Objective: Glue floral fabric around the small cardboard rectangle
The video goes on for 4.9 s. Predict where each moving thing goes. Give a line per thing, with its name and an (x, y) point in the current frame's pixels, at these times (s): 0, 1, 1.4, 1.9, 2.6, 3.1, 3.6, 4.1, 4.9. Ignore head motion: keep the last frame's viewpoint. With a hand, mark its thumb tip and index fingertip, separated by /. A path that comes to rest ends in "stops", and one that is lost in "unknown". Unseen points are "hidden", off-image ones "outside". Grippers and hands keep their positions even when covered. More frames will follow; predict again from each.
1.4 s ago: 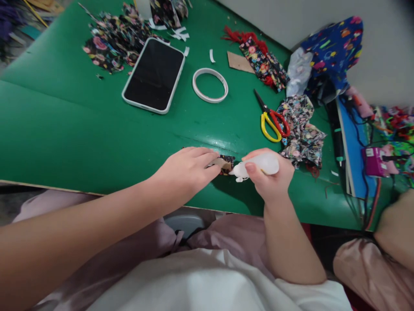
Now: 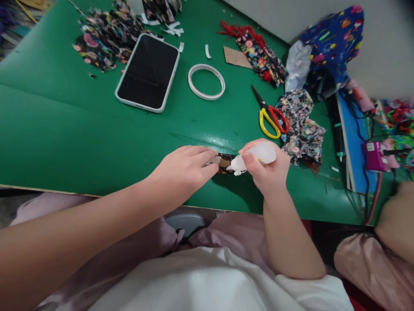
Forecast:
floral fabric-covered cardboard rectangle: (221, 162) (221, 163) (221, 163) (222, 162) (223, 165) (243, 158) hidden (294, 223) (294, 246)
small white glue bottle: (255, 157) (259, 163) (257, 167) (257, 162) (269, 128) (276, 130) stops
left hand: (211, 170)/(218, 166) (212, 171)/(221, 165) (213, 173)/(222, 165) (212, 172)/(221, 164) (217, 172)/(235, 149) (232, 168)/(264, 83) unknown
right hand: (239, 155)/(243, 158) (242, 162)/(245, 160) (239, 165)/(243, 164) (240, 164)/(243, 161) (259, 135)/(270, 121) (284, 145)/(307, 117) unknown

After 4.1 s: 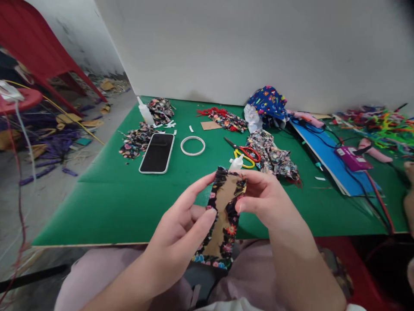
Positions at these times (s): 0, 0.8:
floral fabric-covered cardboard rectangle: (221, 218) (218, 227)
left hand: (214, 210)/(210, 174) (215, 214)/(221, 192)
right hand: (231, 209)/(222, 176) (239, 248)/(221, 176)

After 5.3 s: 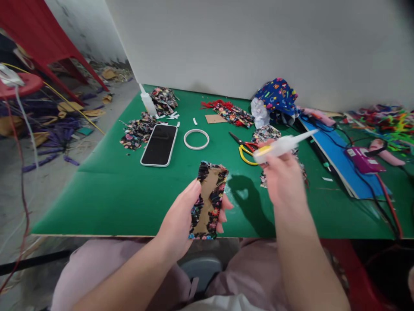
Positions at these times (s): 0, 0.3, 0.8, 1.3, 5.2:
floral fabric-covered cardboard rectangle: (208, 201) (207, 204) (217, 212) (213, 207) (213, 200)
small white glue bottle: (277, 149) (235, 163) (233, 163) (233, 163) hidden
left hand: (203, 181)/(222, 194) (203, 185)/(220, 190) (212, 191)/(218, 172) (209, 186)/(214, 169) (207, 192)/(224, 200)
right hand: (273, 155)/(274, 139) (228, 170)/(231, 160) (261, 183)/(231, 179) (256, 168)/(253, 156) unknown

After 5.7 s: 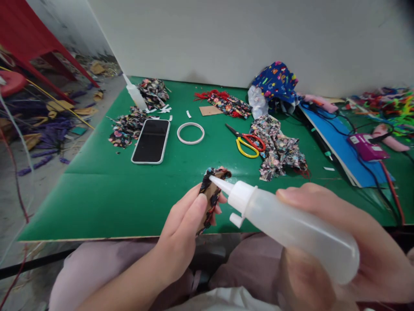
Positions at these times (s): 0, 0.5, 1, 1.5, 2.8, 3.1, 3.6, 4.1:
floral fabric-covered cardboard rectangle: (210, 199) (202, 202) (201, 208) (220, 218) (211, 227) (215, 221) (215, 232) (210, 238)
small white glue bottle: hidden (265, 135) (232, 160) stops
left hand: (211, 196)/(225, 204) (197, 181)/(219, 188) (197, 187)/(220, 201) (225, 201)/(239, 207) (221, 200)/(230, 217) (223, 201)/(231, 225) (225, 207)/(231, 233) (224, 209)/(227, 246)

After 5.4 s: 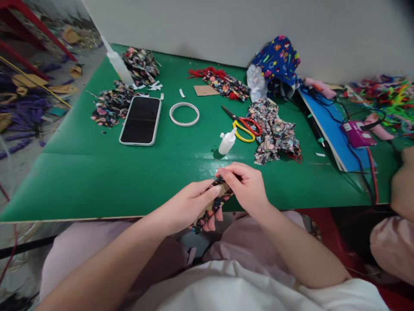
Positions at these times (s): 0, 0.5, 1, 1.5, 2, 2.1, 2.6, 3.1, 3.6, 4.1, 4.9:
floral fabric-covered cardboard rectangle: (212, 204) (203, 182) (203, 181) (202, 180) (201, 182) (194, 184) (195, 184) (197, 186) (198, 189) (204, 188) (220, 187)
left hand: (225, 188)/(223, 203) (208, 193)/(208, 172) (209, 189)/(210, 171) (211, 189)/(210, 171) (215, 203)/(212, 178) (219, 213)/(214, 181) (221, 216)/(214, 181) (216, 201)/(215, 179) (222, 206)/(217, 180) (221, 197)/(219, 180) (214, 199)/(219, 193)
right hand: (220, 170)/(215, 178) (239, 161)/(225, 165) (223, 175)/(214, 172) (220, 185)/(212, 179) (222, 186)/(213, 179) (222, 186)/(213, 179) (222, 188)/(213, 179) (240, 175)/(228, 164) (236, 177)/(228, 173) (236, 170)/(230, 168) (239, 163)/(227, 169)

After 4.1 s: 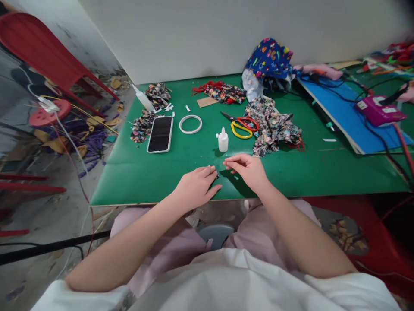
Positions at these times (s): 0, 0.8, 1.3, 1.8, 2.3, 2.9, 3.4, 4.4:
floral fabric-covered cardboard rectangle: (204, 178) (210, 174) (209, 174) (208, 174) (207, 173) (196, 147) (186, 157) (204, 173)
left hand: (219, 186)/(219, 173) (205, 181)/(211, 179) (212, 185)/(215, 173) (210, 183)/(214, 174) (206, 179)/(209, 172) (183, 127)/(190, 133) (175, 136)/(185, 137) (207, 156)/(210, 166)
right hand: (228, 161)/(225, 161) (229, 156)/(224, 162) (229, 157)/(220, 166) (225, 160)/(216, 170) (229, 155)/(221, 166) (211, 137)/(215, 135) (218, 119)/(224, 110) (212, 143)/(219, 154)

